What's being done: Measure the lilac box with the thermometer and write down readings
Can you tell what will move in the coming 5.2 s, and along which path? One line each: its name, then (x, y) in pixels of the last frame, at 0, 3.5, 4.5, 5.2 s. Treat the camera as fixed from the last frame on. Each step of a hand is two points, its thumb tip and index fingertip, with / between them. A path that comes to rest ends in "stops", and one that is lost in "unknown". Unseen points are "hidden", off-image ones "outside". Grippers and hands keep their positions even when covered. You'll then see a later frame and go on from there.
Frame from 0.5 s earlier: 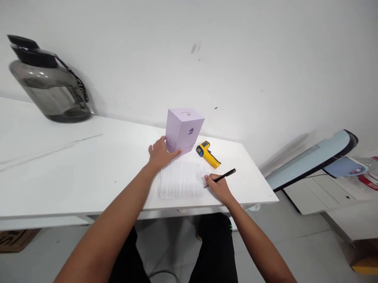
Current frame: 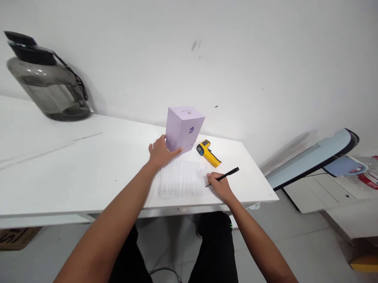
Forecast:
yellow infrared thermometer: (207, 153) (208, 145) (210, 154) (210, 154)
black pen: (223, 177) (185, 175) (180, 167) (221, 182)
right hand: (207, 174)/(210, 185) (219, 143)/(203, 144) (199, 168)/(195, 168) (204, 179)/(207, 189)

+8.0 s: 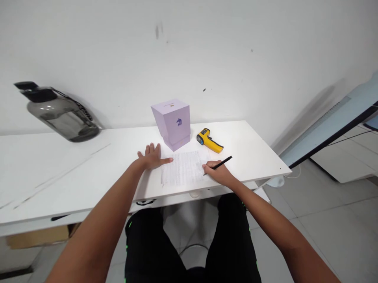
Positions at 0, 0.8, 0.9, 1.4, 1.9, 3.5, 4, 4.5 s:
yellow infrared thermometer: (209, 141) (209, 141) (209, 141) (209, 141) (209, 141) (205, 139) (206, 139) (194, 134)
black pen: (218, 165) (218, 166) (217, 165) (218, 165) (218, 165) (191, 168) stops
right hand: (202, 166)/(208, 174) (203, 167)/(211, 174) (203, 167)/(210, 176) (203, 165)/(209, 174) (203, 165)/(211, 174) (196, 141)/(206, 133) (197, 138)/(205, 131) (203, 126)/(192, 130)

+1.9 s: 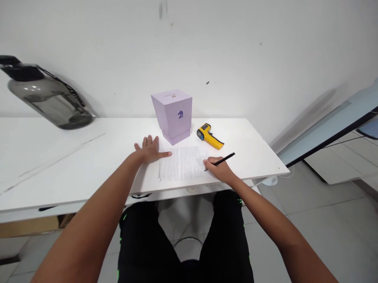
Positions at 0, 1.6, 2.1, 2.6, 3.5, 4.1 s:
yellow infrared thermometer: (209, 136) (206, 134) (207, 135) (196, 128) (191, 129) (191, 129)
black pen: (220, 162) (191, 164) stops
left hand: (172, 153)/(155, 136) (170, 145)/(156, 136) (157, 126)/(147, 121) (179, 139)/(152, 121) (180, 137)/(163, 123) (179, 137)/(164, 123)
right hand: (204, 161)/(211, 170) (197, 136)/(207, 129) (197, 133)/(206, 127) (206, 121)/(194, 124) (201, 123)/(190, 122) (202, 122)/(191, 122)

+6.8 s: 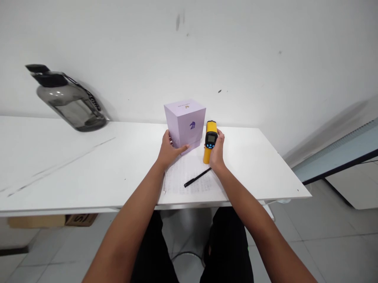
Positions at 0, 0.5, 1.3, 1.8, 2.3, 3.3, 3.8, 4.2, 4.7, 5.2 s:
yellow infrared thermometer: (210, 141) (211, 141) (210, 141) (210, 141) (210, 141) (210, 141) (227, 144) (232, 155) (235, 158) (235, 158)
black pen: (198, 177) (198, 177) (198, 177) (198, 177) (198, 177) (198, 177) (198, 177) (198, 177) (191, 172) (229, 182)
right hand: (222, 134)/(214, 127) (223, 133)/(215, 128) (222, 133)/(214, 127) (223, 133)/(214, 127) (222, 132)/(214, 127) (213, 134)/(210, 126) (228, 142)/(231, 135) (228, 153)/(230, 147) (207, 169)/(207, 169) (211, 174)/(212, 185)

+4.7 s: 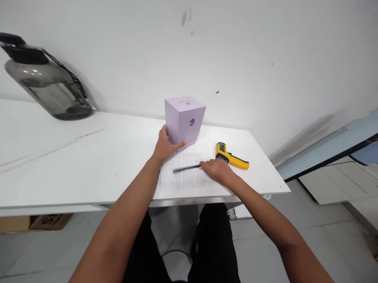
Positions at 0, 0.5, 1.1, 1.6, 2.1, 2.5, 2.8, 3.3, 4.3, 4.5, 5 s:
black pen: (189, 167) (227, 176) (227, 174) (226, 175) (227, 174) (227, 174) (227, 175) (223, 175) stops
right hand: (203, 166)/(201, 167) (208, 170)/(207, 181) (206, 174)/(211, 185) (208, 173)/(210, 184) (208, 173)/(213, 184) (208, 173)/(212, 185) (208, 173)/(210, 185) (207, 175)/(210, 186) (207, 173)/(210, 185) stops

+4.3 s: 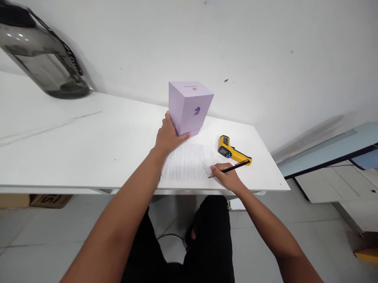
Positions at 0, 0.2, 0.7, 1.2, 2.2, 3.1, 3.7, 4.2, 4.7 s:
lilac box: (189, 109) (190, 109) (189, 110) (190, 109) (189, 110) (188, 111) (185, 114) (186, 118) (180, 114)
yellow infrared thermometer: (232, 151) (232, 151) (232, 151) (232, 151) (228, 148) (206, 126) (205, 132) (211, 131) (204, 131)
black pen: (229, 169) (230, 168) (230, 168) (226, 175) (197, 158) stops
left hand: (190, 136)/(171, 111) (190, 136)/(171, 110) (189, 136)/(171, 110) (191, 135)/(171, 110) (188, 137)/(171, 113) (190, 130)/(169, 108) (187, 134)/(172, 118) (187, 138)/(173, 123) (187, 131)/(171, 123)
right hand: (209, 166)/(211, 178) (209, 166)/(212, 178) (209, 164)/(211, 178) (209, 165)/(206, 164) (223, 152)/(230, 146) (217, 124)/(200, 132) (214, 129)/(200, 137) (206, 130)/(205, 131) (194, 135)/(198, 132)

